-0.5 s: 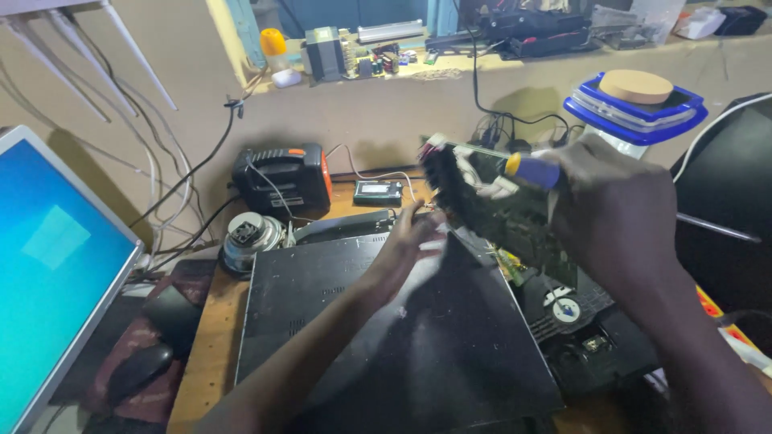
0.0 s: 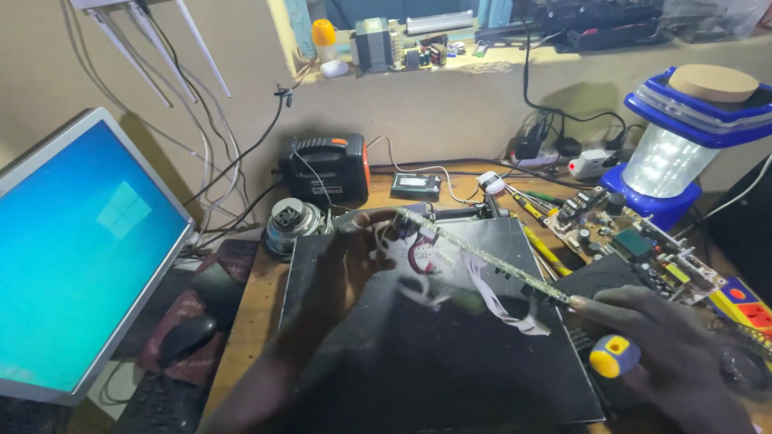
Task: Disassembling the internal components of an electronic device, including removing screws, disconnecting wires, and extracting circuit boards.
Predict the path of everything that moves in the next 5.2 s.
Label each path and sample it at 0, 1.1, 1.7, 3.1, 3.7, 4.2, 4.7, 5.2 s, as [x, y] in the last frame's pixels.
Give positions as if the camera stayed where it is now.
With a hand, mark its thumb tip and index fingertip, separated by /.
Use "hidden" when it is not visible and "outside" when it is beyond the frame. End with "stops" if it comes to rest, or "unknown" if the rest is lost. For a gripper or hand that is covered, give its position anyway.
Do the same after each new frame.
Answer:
green circuit board: [482, 259] [467, 297] [467, 298] [477, 300] stops
blue and yellow screwdriver: [614, 356] [529, 209] [533, 218] stops
brown power supply board: [630, 244] [630, 244] [630, 244] [622, 239] [587, 227] [610, 255] [657, 291] [652, 283]
orange and black multimeter with leads: hidden hidden hidden hidden hidden [673, 229] [673, 229] [665, 251]
left hand: [362, 225]/[393, 216] [394, 296]/[393, 284] [410, 286]/[397, 265] [495, 300]/[489, 264] [444, 330]/[448, 289] [517, 292]/[520, 246] [573, 268]/[593, 255] [577, 258]/[590, 254]
right hand: [611, 340]/[579, 305] [532, 225]/[535, 204] [771, 244]/[767, 226] [651, 264]/[672, 255] [563, 250]/[573, 231] [649, 286]/[646, 257] [700, 266]/[679, 252] [639, 267]/[640, 253]

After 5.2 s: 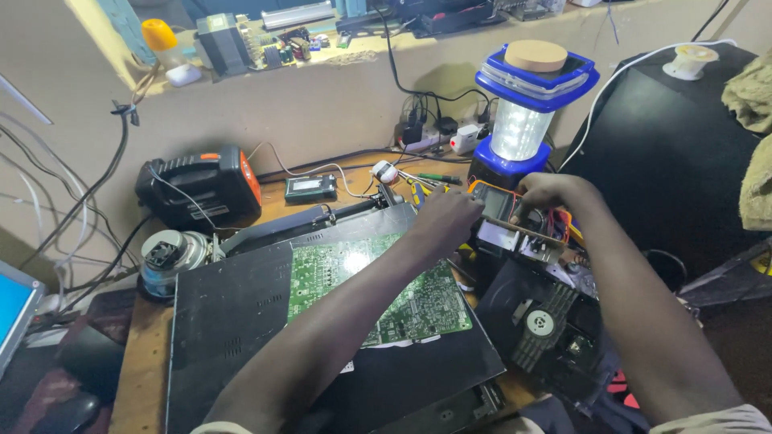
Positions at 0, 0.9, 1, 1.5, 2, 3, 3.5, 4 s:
brown power supply board: [516, 239] [452, 260] stops
orange and black multimeter with leads: [516, 210] [378, 145] [342, 159] [281, 158] [201, 57] [169, 126] [162, 116] [205, 129]
left hand: [462, 228]/[472, 221] [366, 134]/[369, 121] [353, 129]/[348, 119] [303, 123]/[290, 105] [118, 47]/[125, 24] [71, 60]/[112, 41] [283, 171]/[147, 78] [330, 229]/[234, 136]
right hand: [515, 223]/[515, 210] [407, 135]/[410, 113] [391, 142]/[386, 119] [375, 187]/[349, 161] [408, 165]/[390, 161] [293, 181]/[279, 164] [326, 179]/[301, 151] [372, 199]/[343, 174]

